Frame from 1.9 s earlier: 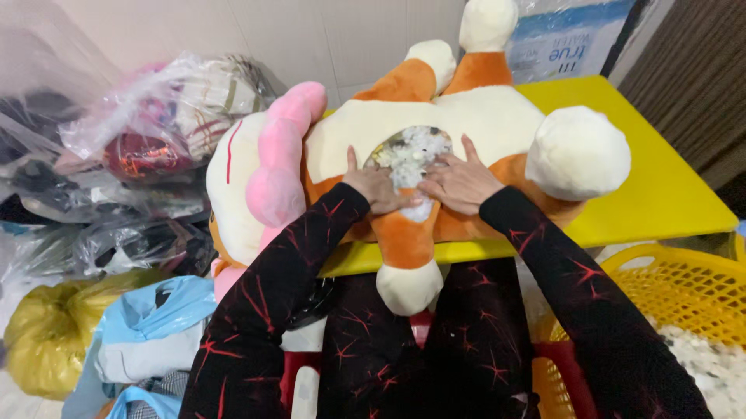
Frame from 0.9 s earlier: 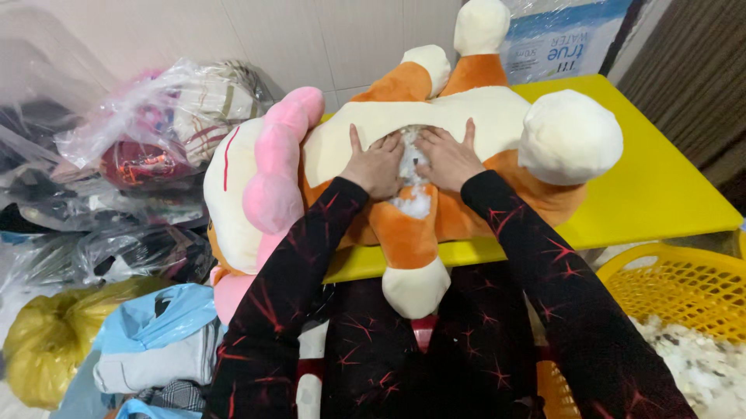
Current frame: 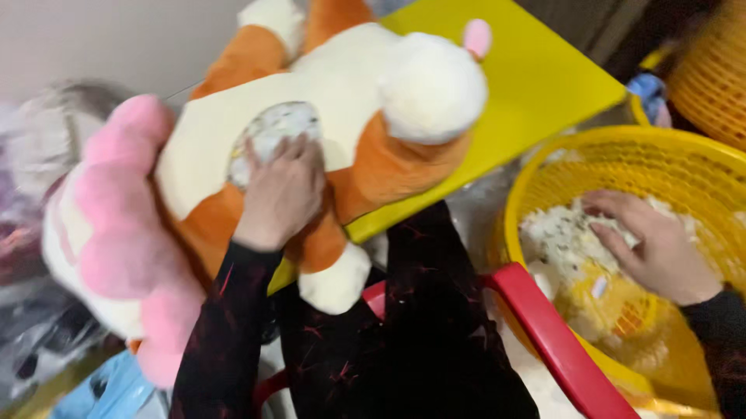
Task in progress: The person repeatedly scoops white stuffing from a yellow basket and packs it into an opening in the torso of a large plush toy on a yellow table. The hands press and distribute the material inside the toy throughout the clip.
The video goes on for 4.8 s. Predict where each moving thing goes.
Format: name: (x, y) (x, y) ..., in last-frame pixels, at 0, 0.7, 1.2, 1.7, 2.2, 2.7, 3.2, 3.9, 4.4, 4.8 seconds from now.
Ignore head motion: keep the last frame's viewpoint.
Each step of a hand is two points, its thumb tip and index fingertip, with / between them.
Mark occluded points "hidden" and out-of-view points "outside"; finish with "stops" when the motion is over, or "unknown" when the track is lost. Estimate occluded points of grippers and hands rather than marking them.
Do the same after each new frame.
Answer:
large orange and cream plush toy with pink mane: (266, 157) (266, 157) (266, 157) (266, 157) (266, 157) (266, 157) (305, 156) (310, 156) (310, 149) (312, 150)
handful of white stuffing: hidden hidden (622, 246) (643, 268) (621, 230) (278, 148) hidden hidden hidden hidden
left hand: (321, 172)/(315, 151) (642, 280)/(657, 262) (625, 282)/(635, 267) (647, 282)/(647, 235) (595, 243)/(625, 214) (280, 166)/(281, 119) (301, 196)/(294, 164) (297, 199)/(271, 220) (287, 189)/(283, 179) (292, 175)/(269, 156)
right hand: (592, 234)/(583, 207) (644, 243)/(661, 213) (604, 254)/(602, 243) (635, 274)/(627, 261) (688, 240)/(611, 232) (361, 191)/(335, 146) (326, 198)/(305, 160) (327, 190)/(355, 180) (319, 181)/(320, 163) (317, 164)/(336, 140)

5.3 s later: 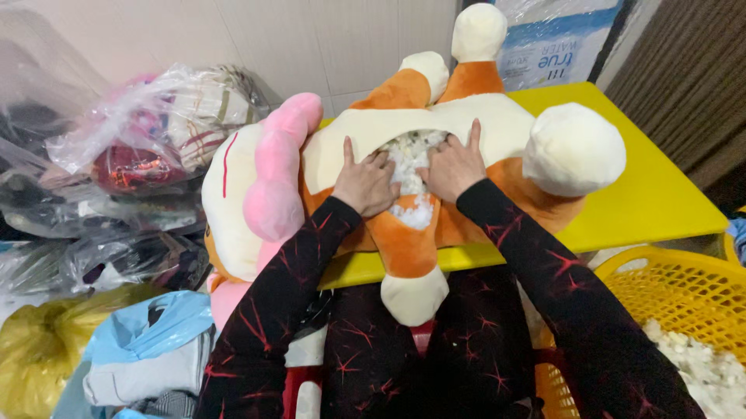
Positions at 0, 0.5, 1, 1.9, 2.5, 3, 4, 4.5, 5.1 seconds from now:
large orange and cream plush toy with pink mane: (393, 169) (387, 175) (390, 199) (401, 201) (405, 191) (404, 191) (398, 180) (391, 183) (391, 183)
left hand: (396, 186)/(386, 168) (420, 173)/(427, 148) (370, 88)/(366, 84) (391, 111)/(366, 91) (380, 152)/(361, 104) (419, 199)/(419, 174) (404, 178)/(399, 173) (455, 207)/(461, 182) (684, 377)/(706, 365)
right hand: (422, 173)/(441, 161) (477, 195)/(482, 158) (433, 102)/(436, 92) (419, 120)/(439, 72) (443, 130)/(443, 86) (430, 177)/(424, 148) (426, 165)/(419, 156) (474, 242)/(460, 217) (702, 411)/(714, 396)

